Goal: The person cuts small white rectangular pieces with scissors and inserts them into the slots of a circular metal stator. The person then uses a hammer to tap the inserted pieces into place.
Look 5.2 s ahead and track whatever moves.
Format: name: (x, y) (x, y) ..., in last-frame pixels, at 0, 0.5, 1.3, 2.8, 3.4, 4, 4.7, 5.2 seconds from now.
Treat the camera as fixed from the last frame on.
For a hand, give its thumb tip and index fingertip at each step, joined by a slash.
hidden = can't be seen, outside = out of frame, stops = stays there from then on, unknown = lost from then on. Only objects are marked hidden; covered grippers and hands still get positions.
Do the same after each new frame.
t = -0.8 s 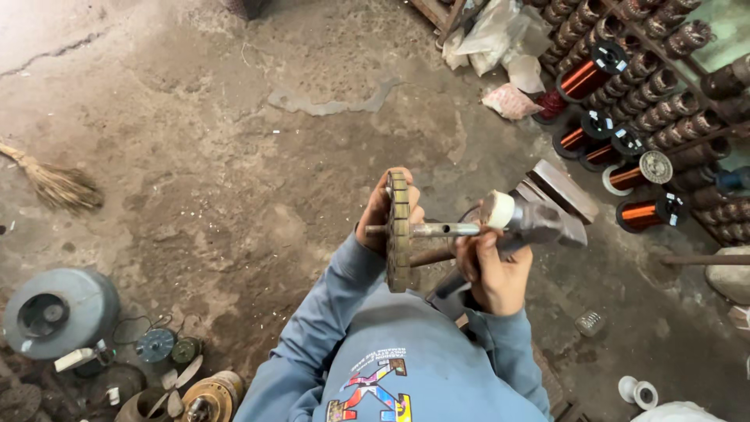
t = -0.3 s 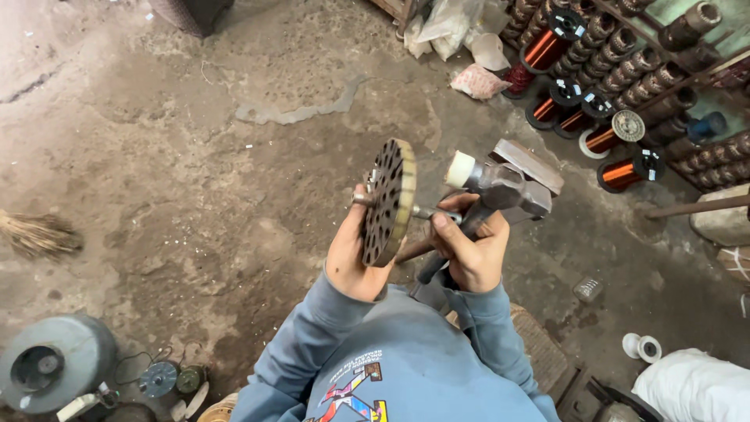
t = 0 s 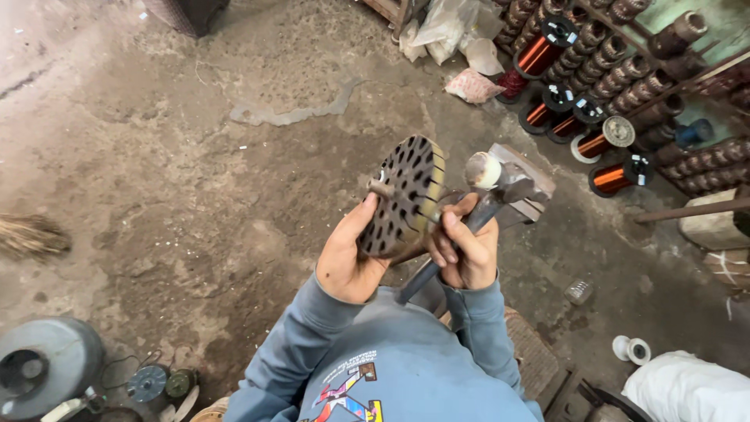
circular slotted metal stator with shaft: (403, 197) (422, 192) (415, 201) (407, 247) (431, 229) (430, 233) (432, 225) (430, 220)
metal hammer with white tip: (484, 209) (488, 209) (474, 205) (510, 192) (534, 278) (506, 260) (583, 281) (535, 256)
left hand: (369, 201)/(396, 192) (395, 205)/(411, 191) (406, 208)/(417, 150) (423, 226)/(424, 206) (433, 213)/(423, 202) (432, 216)/(420, 206) (433, 207)/(422, 200) (427, 209)/(412, 202)
right hand: (454, 218)/(457, 212) (472, 208)/(470, 214) (465, 206)/(463, 216) (491, 220)/(492, 206) (521, 293)/(518, 288) (503, 274)/(513, 270) (568, 298)/(577, 289) (527, 276)/(535, 274)

